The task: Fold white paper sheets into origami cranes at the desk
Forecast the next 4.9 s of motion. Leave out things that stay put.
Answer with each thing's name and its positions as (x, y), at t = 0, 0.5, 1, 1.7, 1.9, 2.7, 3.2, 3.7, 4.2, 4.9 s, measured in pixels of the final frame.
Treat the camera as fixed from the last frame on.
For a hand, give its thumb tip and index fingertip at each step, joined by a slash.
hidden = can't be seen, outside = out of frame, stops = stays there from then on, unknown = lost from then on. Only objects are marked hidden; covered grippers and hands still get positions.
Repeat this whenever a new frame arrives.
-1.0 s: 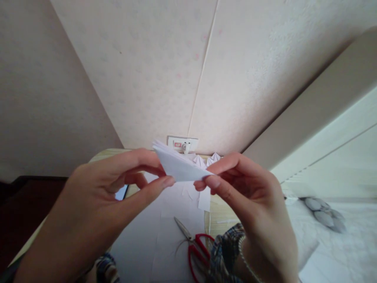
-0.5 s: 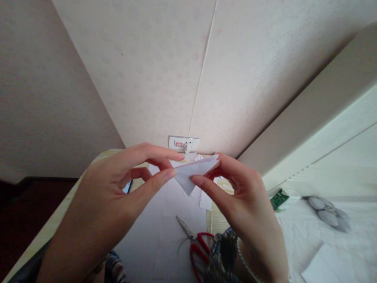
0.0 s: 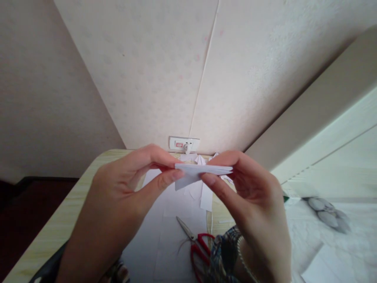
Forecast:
folded white paper: (196, 173) (191, 177) (193, 178) (198, 181) (199, 179) (205, 181) (193, 177) (188, 182) (203, 178) (195, 167)
left hand: (179, 167)/(181, 172) (180, 167)/(181, 176) (180, 171)/(185, 180) (185, 174)/(185, 183) (176, 171)/(181, 178) (175, 172)/(178, 179) (182, 169)/(184, 178) (180, 173)/(186, 178) (180, 175)/(179, 183) (178, 161)/(179, 166)
right hand: (202, 174)/(206, 176) (200, 174)/(202, 181) (202, 172)/(204, 178) (202, 170)/(202, 177) (206, 168)/(206, 176) (215, 173)/(220, 181) (203, 174)/(206, 178) (195, 178)/(199, 188) (213, 168)/(213, 175) (197, 176)/(199, 179)

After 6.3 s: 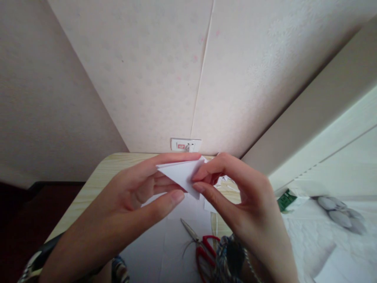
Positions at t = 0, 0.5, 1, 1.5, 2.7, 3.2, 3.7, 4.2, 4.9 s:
folded white paper: (184, 174) (178, 178) (178, 184) (170, 172) (173, 168) (176, 170) (178, 173) (184, 174) (187, 179)
left hand: (187, 184)/(203, 159) (184, 176)/(193, 174) (183, 183)/(191, 185) (176, 170)/(176, 172) (172, 164)/(170, 164) (175, 162)/(176, 155) (182, 168)/(197, 159) (186, 174)/(197, 161) (187, 180)/(193, 176)
right hand: (193, 183)/(197, 189) (197, 176)/(197, 181) (197, 176)/(194, 184) (194, 179)/(198, 185) (198, 182)/(188, 183) (199, 184)/(193, 177) (193, 187)/(191, 190) (198, 178)/(201, 182) (194, 174)/(202, 181)

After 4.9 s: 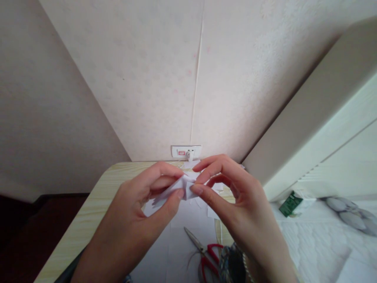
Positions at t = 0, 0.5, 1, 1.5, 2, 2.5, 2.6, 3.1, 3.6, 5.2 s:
folded white paper: (185, 187) (187, 189) (189, 190) (189, 190) (191, 189) (190, 189) (191, 189) (192, 190) (191, 185) (187, 176)
left hand: (185, 188)/(191, 184) (185, 181)/(194, 189) (190, 187)/(192, 191) (189, 185)/(191, 192) (185, 178)/(190, 184) (182, 178)/(184, 184) (182, 179)/(185, 184) (183, 180)/(186, 185) (177, 176)/(179, 176) (171, 176)/(166, 176)
right hand: (192, 182)/(199, 188) (192, 182)/(199, 187) (194, 183)/(199, 188) (192, 182)/(200, 190) (191, 188)/(196, 180) (196, 184)/(202, 189) (197, 183)/(202, 190) (201, 183)/(205, 193) (195, 180)/(198, 183) (204, 181)/(208, 179)

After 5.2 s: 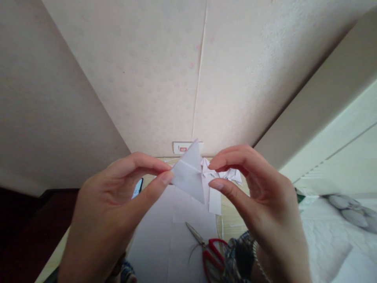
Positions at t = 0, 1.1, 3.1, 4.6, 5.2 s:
folded white paper: (190, 171) (182, 160) (199, 168) (194, 166) (191, 179)
left hand: (174, 171)/(168, 171) (168, 163)/(162, 168) (179, 172)/(177, 169) (188, 175)/(183, 176) (193, 178)/(200, 187)
right hand: (207, 176)/(212, 175) (210, 196)/(208, 196) (211, 189)/(215, 184) (209, 180)/(217, 171) (211, 174)/(202, 178)

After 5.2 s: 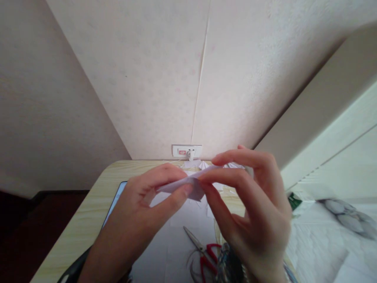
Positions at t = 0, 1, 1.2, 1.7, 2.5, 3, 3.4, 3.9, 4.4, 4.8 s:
folded white paper: (191, 184) (192, 171) (194, 175) (198, 176) (195, 180) (190, 179) (188, 181) (189, 186) (193, 187) (194, 189)
left hand: (193, 183)/(200, 192) (201, 179)/(191, 165) (204, 184)/(201, 169) (203, 190)/(200, 172) (200, 184)/(199, 174) (198, 184)/(193, 178) (199, 190)/(192, 172) (193, 185)/(191, 186) (192, 184)/(189, 182) (192, 180)/(187, 190)
right hand: (211, 179)/(202, 183) (208, 173)/(212, 176) (208, 173)/(210, 177) (210, 177)/(213, 183) (212, 178)/(215, 185) (201, 181)/(207, 180) (202, 182)/(205, 184) (200, 181)/(203, 174) (198, 177)/(202, 189) (200, 180)/(205, 194)

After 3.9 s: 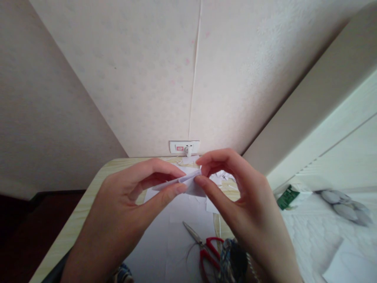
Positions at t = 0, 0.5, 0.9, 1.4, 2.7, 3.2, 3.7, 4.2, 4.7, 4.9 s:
folded white paper: (184, 182) (189, 182) (190, 184) (192, 186) (197, 186) (203, 189) (201, 190) (199, 201) (197, 195) (192, 195)
left hand: (188, 180)/(187, 181) (188, 179)/(185, 177) (188, 175)/(182, 186) (186, 175)/(180, 187) (193, 171)/(184, 170) (198, 177)/(192, 178) (196, 178)/(194, 180) (196, 184)/(194, 178) (209, 201)/(204, 173) (206, 196)/(198, 174)
right hand: (196, 176)/(198, 168) (193, 172)/(199, 184) (196, 175)/(201, 189) (196, 175)/(201, 190) (202, 175)/(204, 188) (208, 179)/(207, 194) (204, 179)/(208, 192) (201, 182)/(204, 197) (210, 178)/(213, 202) (211, 176)/(213, 200)

